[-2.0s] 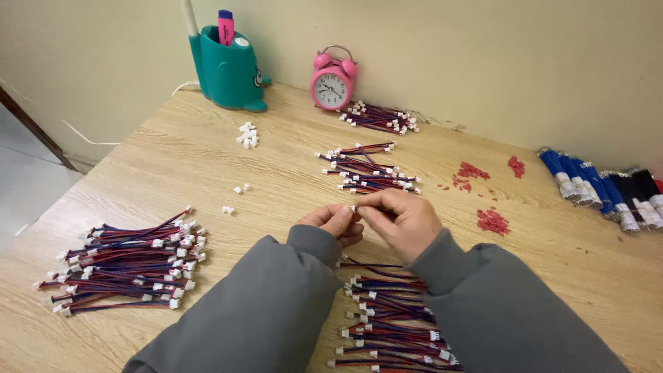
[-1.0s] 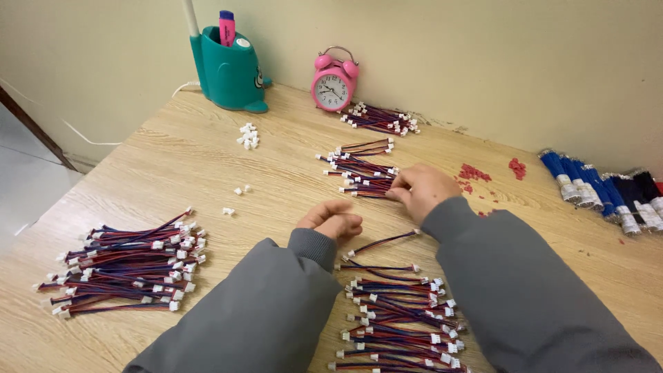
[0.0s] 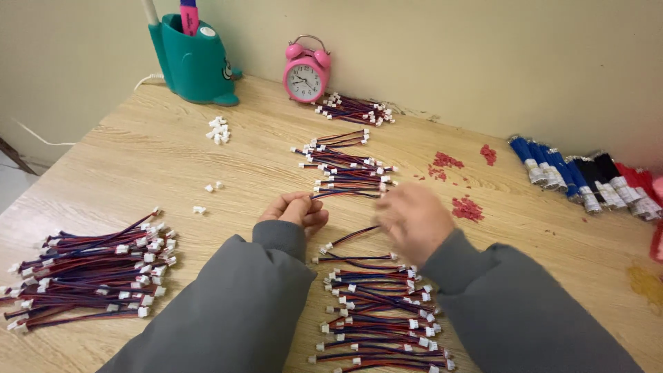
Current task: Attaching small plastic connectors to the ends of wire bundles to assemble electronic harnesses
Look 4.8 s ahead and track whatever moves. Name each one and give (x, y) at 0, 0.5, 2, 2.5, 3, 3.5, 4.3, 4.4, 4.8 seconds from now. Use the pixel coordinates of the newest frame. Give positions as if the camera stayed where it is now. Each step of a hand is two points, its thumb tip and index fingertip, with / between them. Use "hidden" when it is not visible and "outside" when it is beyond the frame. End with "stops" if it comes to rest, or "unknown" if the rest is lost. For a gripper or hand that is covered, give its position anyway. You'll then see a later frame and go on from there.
red and blue wire harness with white connectors: (347, 193) (352, 196) (358, 202) (357, 206) (335, 204) stops
left hand: (310, 201)/(310, 196) (314, 211)/(312, 197) (318, 206)/(321, 198) (319, 202)/(320, 195) (319, 203)/(322, 197) (322, 204)/(326, 198) (326, 204)/(323, 193) (325, 204)/(321, 193) (330, 208)/(323, 194)
right hand: (377, 218)/(377, 206) (426, 201)/(422, 195) (413, 173)/(418, 171) (412, 167)/(416, 170) (345, 197)/(342, 188) (347, 196)/(339, 198) (341, 206)/(341, 197) (339, 205)/(340, 195) (334, 206)/(331, 201)

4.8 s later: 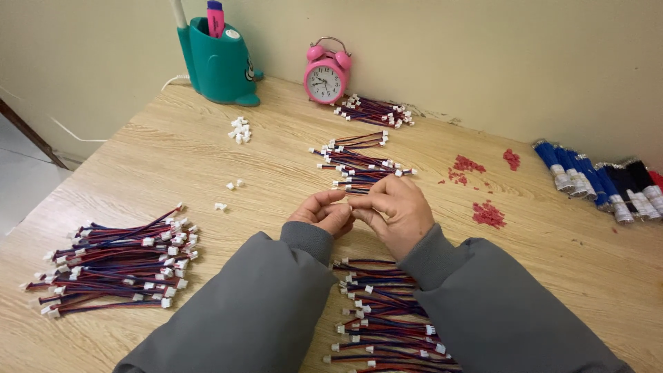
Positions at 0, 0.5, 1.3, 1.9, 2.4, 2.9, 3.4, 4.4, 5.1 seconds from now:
red and blue wire harness with white connectors: (352, 208) (354, 210) (354, 211) (359, 212) (369, 261) stops
red and blue wire harness with white connectors: hidden hidden (365, 191) (365, 191) (363, 190) (364, 200) (378, 216) (378, 220) (364, 213)
left hand: (348, 209)/(341, 194) (347, 210)/(341, 197) (345, 210)/(339, 196) (352, 214)/(348, 197) (340, 210)/(345, 201) (332, 202)/(320, 191) (340, 205)/(337, 200) (342, 204)/(344, 207) (339, 204)/(342, 199)
right hand: (353, 207)/(350, 202) (354, 211)/(353, 206) (359, 210)/(351, 207) (360, 217)/(354, 213) (380, 201)/(384, 196) (385, 202)/(391, 201) (454, 184)/(447, 179) (435, 193)/(440, 194) (379, 193)/(373, 188)

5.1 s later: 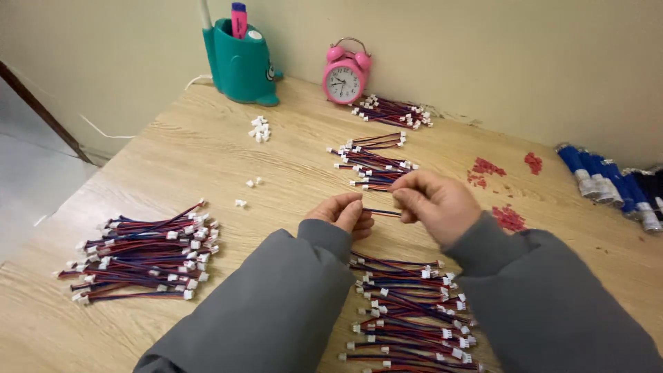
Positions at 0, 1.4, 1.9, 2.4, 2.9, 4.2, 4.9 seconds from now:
red and blue wire harness with white connectors: (382, 212) (371, 208) (370, 209) (372, 209) (373, 210) (387, 237) (387, 237)
red and blue wire harness with white connectors: hidden hidden hidden (385, 186) (385, 186) (378, 188) (393, 210)
right hand: (399, 193)/(393, 188) (371, 205)/(372, 200) (370, 207)/(367, 206) (371, 209)/(368, 205) (375, 209)/(370, 203) (395, 186)/(402, 184) (468, 185)/(465, 180)

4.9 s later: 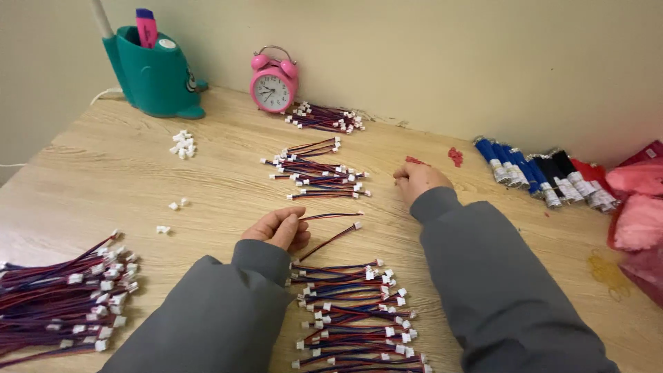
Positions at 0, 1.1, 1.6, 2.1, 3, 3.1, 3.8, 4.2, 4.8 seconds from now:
red and blue wire harness with white connectors: (331, 216) (327, 214) (313, 217) (312, 215) (305, 214) (311, 213) (308, 219) (308, 220) (325, 232)
left hand: (293, 217)/(299, 211) (303, 218)/(306, 212) (301, 216)/(299, 210) (303, 216)/(304, 210) (301, 218)/(295, 206) (303, 218)/(295, 206) (302, 219)/(293, 205) (304, 222)/(298, 207) (298, 234)/(293, 206)
right hand: (400, 183)/(398, 178) (345, 191)/(350, 176) (324, 207)/(318, 205) (324, 212)/(320, 203) (312, 216)/(302, 209) (312, 215)/(304, 204) (310, 216)/(307, 214) (309, 224)/(306, 217) (327, 198)/(329, 191)

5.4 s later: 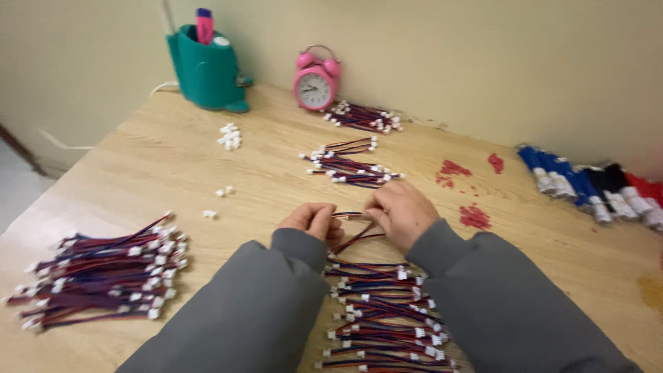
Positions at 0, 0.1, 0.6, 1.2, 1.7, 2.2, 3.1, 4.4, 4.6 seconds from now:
red and blue wire harness with white connectors: (352, 240) (352, 240) (352, 240) (352, 240) (354, 240) (361, 254) (361, 254) hidden hidden
red and blue wire harness with white connectors: (367, 236) (367, 236) (367, 236) (367, 236) (353, 240) (359, 253) stops
red and blue wire harness with white connectors: (350, 213) (356, 210) (335, 190) (381, 212) (364, 208) (364, 205) (365, 207) (346, 208) (347, 209)
red and blue wire harness with white connectors: (356, 218) (368, 217) (363, 217) (363, 225) (356, 192) (356, 191) (356, 192) (344, 195) (347, 194)
left hand: (332, 208)/(334, 209) (329, 209)/(333, 209) (310, 202)/(317, 195) (338, 214)/(343, 210) (320, 206)/(325, 202) (319, 205)/(327, 199) (325, 207)/(333, 202) (333, 207)/(336, 204) (333, 207)/(336, 203)
right hand: (363, 213)/(371, 211) (373, 203)/(379, 204) (375, 217)/(378, 209) (385, 192)/(389, 188) (355, 221)/(359, 217) (447, 187)/(438, 180) (432, 191)/(433, 192) (364, 203)/(355, 197) (359, 211)/(356, 203)

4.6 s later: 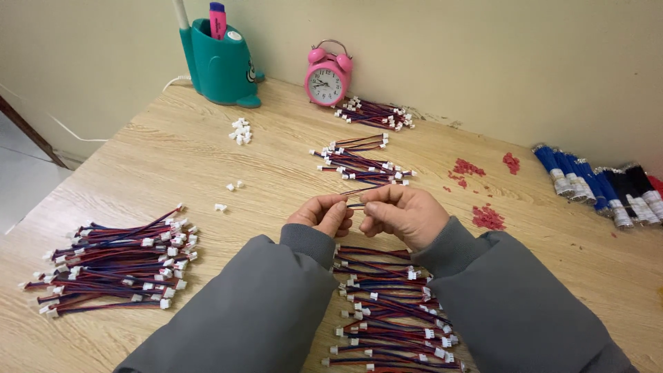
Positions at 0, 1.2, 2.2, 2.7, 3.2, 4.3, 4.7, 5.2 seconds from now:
red and blue wire harness with white connectors: (357, 205) (354, 208) (356, 209) (354, 209) (355, 213) (370, 248) stops
red and blue wire harness with white connectors: (357, 191) (354, 191) (361, 190) (358, 190) (364, 189) (347, 180) (348, 182) (355, 204)
left hand: (343, 203)/(346, 199) (344, 207)/(345, 204) (346, 207)/(340, 196) (344, 207)/(336, 192) (352, 212)/(348, 199) (335, 210)/(324, 191) (329, 212)/(316, 189) (331, 198)/(334, 198)
right hand: (369, 208)/(366, 200) (359, 211)/(358, 202) (354, 211)/(355, 205) (354, 208)/(349, 203) (359, 216)/(353, 206) (365, 191)/(370, 182) (369, 190)/(374, 183) (375, 199)/(381, 197)

